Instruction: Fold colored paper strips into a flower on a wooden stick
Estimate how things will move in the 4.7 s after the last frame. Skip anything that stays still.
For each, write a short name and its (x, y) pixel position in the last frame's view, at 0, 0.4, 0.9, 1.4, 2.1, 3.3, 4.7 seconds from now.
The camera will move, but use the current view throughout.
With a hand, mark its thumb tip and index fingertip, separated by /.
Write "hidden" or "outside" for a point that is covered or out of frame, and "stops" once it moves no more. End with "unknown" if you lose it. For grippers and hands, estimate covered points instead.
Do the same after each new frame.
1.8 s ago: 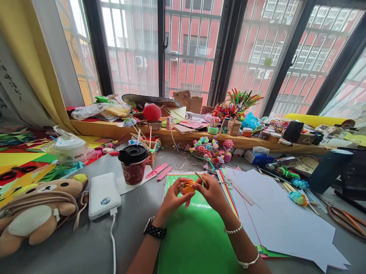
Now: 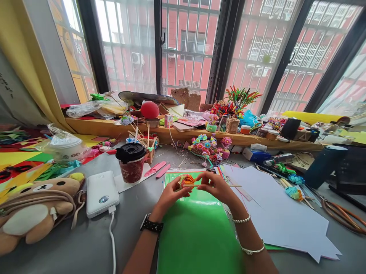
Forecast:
thin wooden stick: (214, 186) (213, 187) (213, 190) (214, 185) (214, 184) (216, 194) (214, 194)
left hand: (192, 187)/(190, 179) (194, 191)/(194, 181) (194, 194)/(194, 183) (190, 187)/(191, 185) (186, 185)/(188, 184) (188, 187)/(189, 188) (188, 185)/(188, 189)
right hand: (196, 187)/(195, 183) (195, 190)/(197, 190) (194, 192)/(196, 194) (193, 187)/(193, 187) (189, 186)/(188, 185) (189, 185)/(191, 190) (190, 187)/(192, 191)

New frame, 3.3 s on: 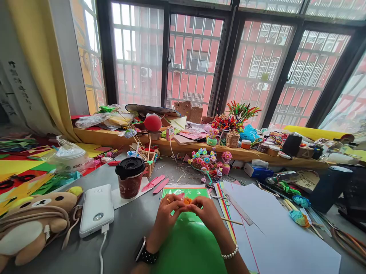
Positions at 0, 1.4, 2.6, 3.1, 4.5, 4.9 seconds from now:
multicolored paper flower: (186, 202) (185, 203) (179, 198) stops
thin wooden stick: (214, 216) (212, 216) (199, 207) (199, 206) (198, 199) (197, 201)
left hand: (185, 206)/(186, 207) (185, 204)/(185, 209) (175, 192)/(183, 193) (175, 192)/(183, 195) (174, 200)/(181, 189) (178, 207)/(182, 191)
right hand: (186, 204)/(188, 209) (187, 207)/(189, 211) (183, 205)/(183, 207) (182, 205)/(182, 206) (183, 208)/(186, 192) (184, 208)/(186, 194)

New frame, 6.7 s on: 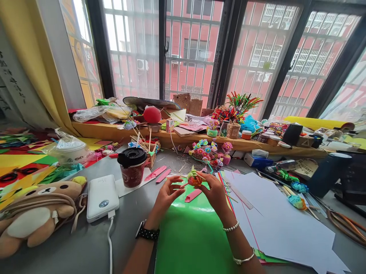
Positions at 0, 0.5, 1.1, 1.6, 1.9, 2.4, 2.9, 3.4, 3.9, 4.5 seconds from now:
multicolored paper flower: (194, 180) (188, 183) (186, 185) (185, 182) (185, 182) (187, 182) (187, 180) (186, 184) (188, 190) (188, 193)
thin wooden stick: (210, 186) (203, 185) (201, 186) (201, 185) (201, 186) (203, 184) (202, 184) (202, 185) (204, 189) (206, 189)
left hand: (184, 189)/(181, 178) (187, 191)/(183, 177) (185, 191)/(184, 180) (184, 189)/(181, 177) (183, 190)/(181, 176) (182, 186)/(183, 184) (183, 187)/(181, 185) (181, 184)/(181, 178) (181, 182)/(183, 183) (188, 193)/(189, 187)
right hand: (196, 185)/(196, 173) (193, 188)/(191, 178) (190, 190)/(191, 176) (188, 191)/(191, 176) (190, 189)/(192, 180) (190, 188)/(191, 181) (195, 184)/(196, 186) (191, 190)/(189, 184) (192, 187)/(189, 185) (193, 187)/(189, 183)

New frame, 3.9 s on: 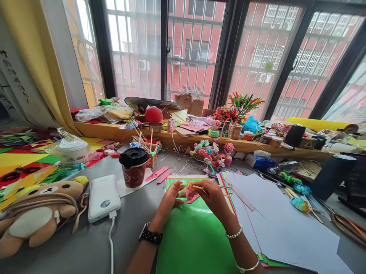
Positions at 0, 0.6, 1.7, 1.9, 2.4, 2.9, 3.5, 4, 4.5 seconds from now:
multicolored paper flower: (189, 190) (189, 194) (191, 212) (192, 214) (190, 213) (191, 212) (191, 212) stops
thin wooden stick: (206, 190) (208, 190) (205, 195) (206, 196) (206, 198) stops
left hand: (182, 183)/(184, 183) (190, 193)/(191, 188) (191, 199)/(192, 201) (193, 200)/(191, 200) (190, 201)/(192, 197) (191, 200)/(189, 199) stops
right hand: (194, 188)/(191, 186) (194, 188)/(190, 183) (191, 197)/(196, 201) (191, 197)/(196, 202) (191, 200)/(193, 202) stops

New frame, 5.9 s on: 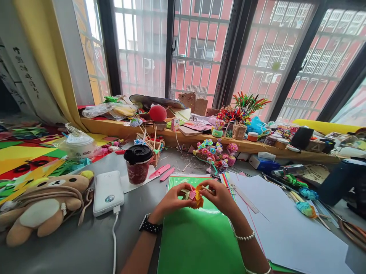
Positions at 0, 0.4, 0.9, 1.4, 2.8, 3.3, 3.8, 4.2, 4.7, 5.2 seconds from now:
thin wooden stick: (208, 190) (210, 191) (211, 192) (210, 194) (213, 193) (211, 194) (213, 193) stops
left hand: (197, 205)/(195, 194) (196, 200)/(192, 184) (196, 203)/(194, 191) (197, 203)/(195, 190) (193, 193)/(193, 191) stops

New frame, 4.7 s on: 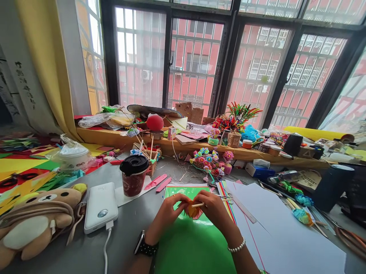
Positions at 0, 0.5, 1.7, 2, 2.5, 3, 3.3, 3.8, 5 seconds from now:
thin wooden stick: (212, 202) (212, 203) (206, 204) (206, 205) (207, 204) (205, 203) (205, 203) (205, 200) (207, 200)
left hand: (187, 203)/(191, 203) (189, 204)/(191, 204) (191, 204)/(188, 204) (188, 203)/(187, 203) (190, 204)/(190, 203) (193, 211)/(191, 199) (192, 208)/(190, 197) (192, 209)/(187, 189) (195, 211)/(189, 201)

